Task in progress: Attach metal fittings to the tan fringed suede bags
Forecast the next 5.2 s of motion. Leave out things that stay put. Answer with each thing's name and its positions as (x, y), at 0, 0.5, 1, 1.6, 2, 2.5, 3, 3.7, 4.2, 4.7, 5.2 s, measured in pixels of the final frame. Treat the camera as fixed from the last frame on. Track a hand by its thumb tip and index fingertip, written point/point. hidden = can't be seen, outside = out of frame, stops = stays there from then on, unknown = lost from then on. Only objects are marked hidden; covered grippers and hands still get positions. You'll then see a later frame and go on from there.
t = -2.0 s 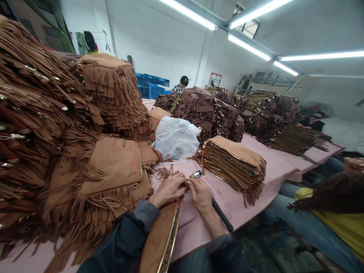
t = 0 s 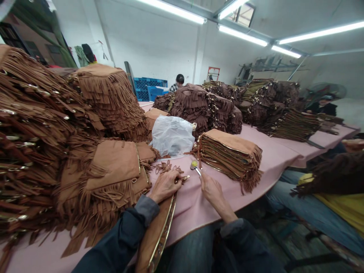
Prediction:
tan fringed suede bag: (158, 230) (156, 223) (160, 216) (243, 145) (239, 145) stops
suede pull tab with metal tip: (184, 178) (179, 175) (177, 173) (246, 79) hidden hidden hidden hidden hidden hidden hidden
suede pull tab with metal tip: hidden hidden hidden hidden hidden hidden hidden (173, 169) (175, 172) (175, 177) (176, 182)
left hand: (180, 181)/(181, 181) (175, 177)/(175, 176) (170, 173)/(170, 172) (172, 176)/(174, 177) (171, 177)/(173, 177) (171, 179)/(173, 179) (171, 178)/(172, 179) (172, 171)/(173, 165) (175, 175)/(176, 182) (174, 174)/(175, 177) (150, 179)/(150, 173)
right hand: (203, 178)/(199, 173) (175, 196)/(173, 192) (167, 200)/(167, 191) (243, 129)/(240, 120) (222, 148)/(220, 144) (162, 158)/(165, 157) unknown

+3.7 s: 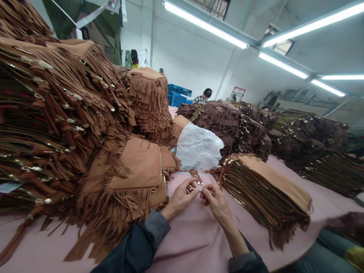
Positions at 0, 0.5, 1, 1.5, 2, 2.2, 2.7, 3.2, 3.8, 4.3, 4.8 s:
tan fringed suede bag: (138, 167) (138, 167) (138, 167) (136, 170) (141, 190) (143, 195) (143, 202) (155, 226) (161, 236) (163, 239) (164, 242)
suede pull tab with metal tip: (200, 188) (202, 193) (201, 199) (199, 205) (203, 204) (204, 205) (208, 204) (212, 202) (204, 198) (203, 200) (202, 202)
left hand: (199, 191)/(200, 183) (203, 197)/(201, 205) (202, 195)/(200, 199) (174, 193)/(176, 185) (157, 223)/(157, 224) (173, 218)/(170, 218) (174, 166)/(170, 166) (195, 190)/(195, 188) (198, 203)/(203, 202) (200, 200)/(202, 197) (203, 221)/(206, 199)
right hand: (205, 190)/(204, 191) (204, 193)/(203, 190) (201, 202)/(198, 195) (197, 209)/(196, 205) (201, 208)/(200, 205) (203, 206)/(201, 204) (206, 205)/(204, 203) (210, 203)/(208, 199) (208, 201)/(206, 197) (209, 202)/(201, 197) (217, 203)/(203, 196)

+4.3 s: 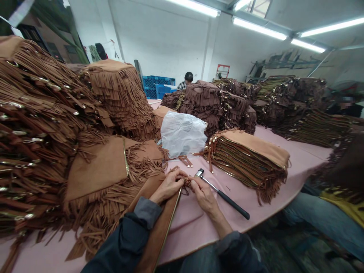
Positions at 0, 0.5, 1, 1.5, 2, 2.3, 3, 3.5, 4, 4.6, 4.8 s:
small mallet with black handle: (221, 193) (221, 193) (221, 193) (221, 193) (224, 193) (214, 200) (217, 189) stops
tan fringed suede bag: (158, 222) (158, 224) (160, 222) (158, 223) (157, 226) (157, 224) (156, 226) (158, 216) (214, 174) (253, 144) (255, 144)
left hand: (185, 181)/(188, 179) (189, 198)/(191, 179) (188, 177)/(189, 179) (189, 183)/(189, 183) (189, 186)/(189, 185) (187, 187)/(189, 185) (190, 184)/(188, 183) (176, 175)/(177, 174) (141, 163)/(145, 161) (183, 167)/(187, 166) (189, 165)/(192, 166)
right hand: (193, 181)/(186, 178) (199, 180)/(188, 177) (198, 178)/(192, 175) (194, 180)/(192, 182) (215, 185)/(215, 185) (208, 193)/(205, 196) (210, 182)/(207, 177) (169, 210)/(167, 201) unknown

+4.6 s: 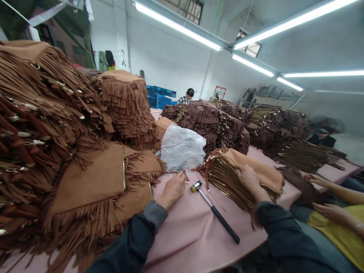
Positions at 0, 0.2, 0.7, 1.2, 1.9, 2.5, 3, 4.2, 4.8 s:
tan fringed suede bag: (90, 182) (90, 182) (90, 182) (90, 182) (90, 182) (97, 184) (110, 195) (113, 226) (118, 226)
suede pull tab with metal tip: (184, 177) (186, 174) (186, 191) (182, 201) (191, 194) stops
left hand: (183, 183)/(187, 183) (188, 181)/(191, 182) (184, 192)/(184, 194) (185, 189)/(182, 190) (189, 196)/(186, 195) (150, 183)/(149, 176) (124, 223)/(130, 217) (178, 200)/(179, 199) (186, 196)/(181, 194)
right hand: (241, 166)/(239, 163) (240, 171)/(240, 168) (191, 196)/(186, 188) (183, 201)/(180, 204) (193, 189)/(191, 193) (190, 195)/(188, 199) (191, 198)/(188, 201) (193, 193)/(189, 193) (194, 192)/(191, 191)

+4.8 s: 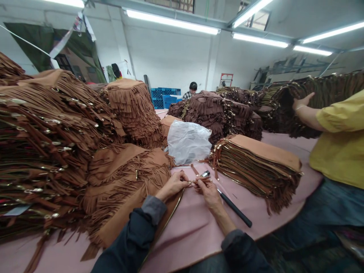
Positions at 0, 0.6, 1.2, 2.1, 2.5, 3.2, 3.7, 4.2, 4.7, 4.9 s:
small mallet with black handle: (224, 196) (224, 196) (224, 196) (223, 197) (223, 200) (222, 206) (221, 198) (217, 200) stops
tan fringed suede bag: (136, 212) (140, 212) (139, 213) (139, 211) (137, 211) (137, 211) (136, 210) (143, 209) (197, 192) (260, 140)
suede pull tab with metal tip: (196, 183) (195, 182) (187, 187) (193, 189) (193, 190) (194, 189) (192, 187) (188, 183) (230, 155) (332, 75)
left hand: (191, 184)/(187, 183) (191, 186)/(188, 184) (190, 195)/(192, 187) (190, 189)/(191, 190) (189, 192)/(192, 192) (189, 193)/(191, 192) (190, 189)/(190, 188) (189, 184)/(188, 183) (182, 174)/(182, 176) (184, 176)/(184, 178)
right hand: (198, 180)/(196, 179) (195, 182)/(192, 183) (191, 191)/(188, 186) (206, 187)/(204, 186) (219, 195)/(215, 190) (216, 202)/(210, 197) (217, 194)/(213, 187) (179, 205)/(178, 202) (219, 171)/(214, 166) (276, 130)/(271, 127)

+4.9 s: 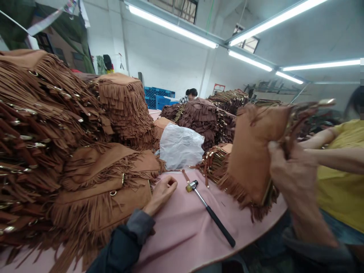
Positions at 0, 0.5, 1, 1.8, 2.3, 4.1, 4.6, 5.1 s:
tan fringed suede bag: (255, 153) (249, 162) (252, 160) stops
tan fringed suede bag: (96, 165) (96, 165) (96, 165) (96, 165) (96, 165) (102, 174) (148, 188) (154, 215)
white plastic bag: (181, 147) (181, 147) (181, 147) (181, 147) (184, 146) (191, 148) stops
suede pull tab with metal tip: (185, 176) (184, 176) (181, 187) (190, 190) (191, 190) (189, 195) (192, 195) (193, 192)
left hand: (176, 183)/(176, 185) (186, 174)/(188, 172) (182, 182)/(179, 177) (185, 189)/(184, 189) (179, 167)/(181, 163) (121, 163)/(119, 162) (134, 205)/(133, 205) (175, 185)/(176, 179)
right hand: (270, 145)/(265, 142) (236, 160)/(236, 158) (185, 186)/(183, 182) (187, 189)/(185, 191) (185, 190)/(182, 192) (183, 198)/(182, 196) (185, 196)/(182, 196) (189, 192)/(184, 193)

